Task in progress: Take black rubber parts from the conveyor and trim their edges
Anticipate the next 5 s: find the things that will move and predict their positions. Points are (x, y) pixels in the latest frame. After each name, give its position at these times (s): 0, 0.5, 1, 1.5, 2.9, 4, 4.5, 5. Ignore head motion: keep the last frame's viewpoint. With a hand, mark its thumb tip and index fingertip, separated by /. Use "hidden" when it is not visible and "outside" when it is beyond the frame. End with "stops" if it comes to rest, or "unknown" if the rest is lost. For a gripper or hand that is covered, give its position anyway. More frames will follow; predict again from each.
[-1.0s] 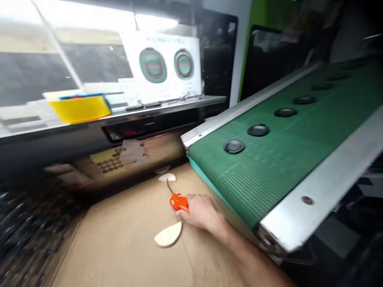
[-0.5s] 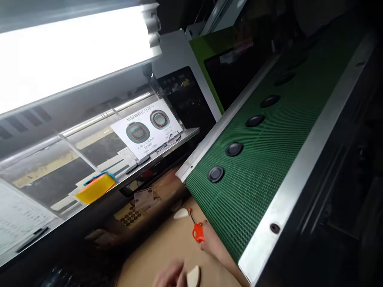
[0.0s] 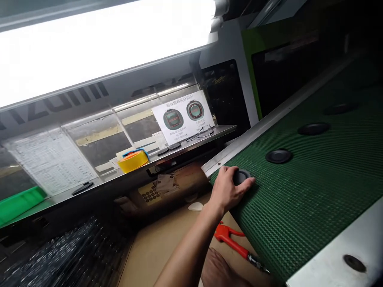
white half-moon scraper: (201, 263) (200, 253) (197, 269) (194, 279) (208, 256) (198, 267) outside (198, 271)
black round rubber part: (242, 177) (174, 257) (182, 270) (184, 272) (187, 270) (184, 275) (179, 273) (183, 276)
left hand: (256, 180)/(244, 172) (166, 242)/(181, 240) (175, 252)/(193, 253) (179, 252)/(193, 256) (182, 257)/(194, 256) (175, 254)/(190, 256) (169, 257)/(182, 256) (175, 257)/(188, 259)
right hand: (190, 276)/(193, 259) (196, 258)/(199, 255) (184, 277)/(186, 256) (183, 285)/(184, 264) (197, 261)/(195, 250) (193, 277)/(186, 257) outside/(183, 280) (191, 279)/(187, 261)

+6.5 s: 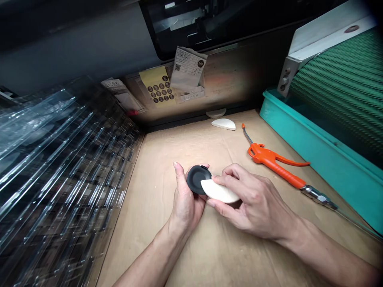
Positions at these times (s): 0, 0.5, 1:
white half-moon scraper: (219, 191) (221, 196) (228, 187)
black round rubber part: (199, 179) (205, 182) (206, 184)
left hand: (176, 162)/(206, 169) (185, 162)/(213, 171) (188, 161)/(216, 172)
right hand: (214, 199)/(212, 182) (215, 204)/(213, 189) (221, 188)/(220, 178)

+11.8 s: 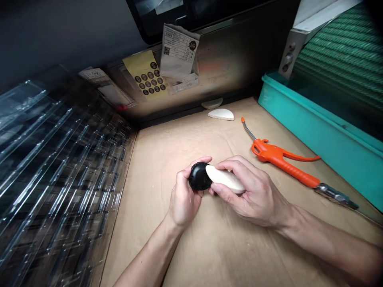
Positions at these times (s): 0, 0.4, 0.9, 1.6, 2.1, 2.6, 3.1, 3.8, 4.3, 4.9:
white half-moon scraper: (225, 179) (225, 178) (224, 181) (220, 187) (225, 171) (221, 179) (218, 190) (219, 187) (229, 174) (230, 174)
black round rubber part: (200, 176) (202, 178) (203, 177) (205, 176) (208, 180) (207, 178) (205, 176) (206, 176) (203, 177) (202, 178)
left hand: (190, 166)/(211, 160) (194, 167)/(214, 163) (195, 169)/(211, 159) (196, 168)/(212, 160) (199, 169)/(217, 163) (199, 168)/(216, 162) (193, 165)/(213, 163) (194, 164)/(215, 163) (192, 163)/(217, 167) (192, 164)/(217, 168)
right hand: (216, 185)/(217, 170) (215, 186)/(218, 171) (211, 188)/(216, 173) (211, 193)/(209, 180) (221, 171)/(215, 174) (218, 181)/(209, 179) (216, 192)/(208, 185) (217, 190)/(210, 183) (226, 174)/(219, 177) (227, 174)/(220, 175)

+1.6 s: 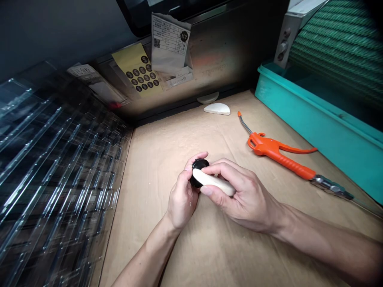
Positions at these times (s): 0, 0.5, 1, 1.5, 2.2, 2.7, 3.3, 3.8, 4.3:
white half-moon scraper: (213, 182) (219, 166) (215, 174) (212, 185) (213, 182) (223, 169) (224, 170) (228, 165) hidden
left hand: (190, 164)/(207, 155) (193, 165)/(211, 158) (193, 164)/(210, 158) (187, 161)/(207, 158) (188, 160)/(209, 159) (186, 159)/(212, 162) (186, 160)/(211, 163) (180, 154)/(202, 160) (196, 173)/(206, 163)
right hand: (204, 188)/(202, 176) (213, 166)/(209, 169) (210, 176)/(203, 175) (209, 188)/(202, 180) (210, 185)/(204, 179) (219, 169)/(213, 172) (220, 169)/(214, 170) (220, 168)/(216, 152) (219, 178)/(203, 161)

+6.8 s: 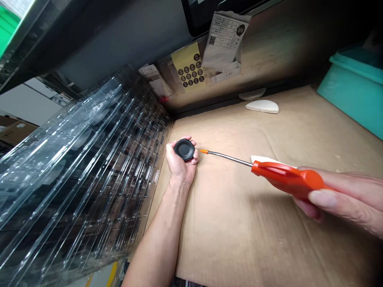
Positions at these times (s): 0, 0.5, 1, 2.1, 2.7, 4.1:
white half-moon scraper: (269, 161) (269, 161) (269, 161) (254, 171) (252, 168) (248, 181)
black round rubber part: (184, 150) (193, 151) (207, 155) (230, 170) (237, 181) (234, 178)
left hand: (176, 141)/(188, 139) (185, 141)/(199, 139) (196, 141)/(218, 145) (223, 148)/(243, 160) (222, 152)/(252, 185) (218, 150)/(250, 177)

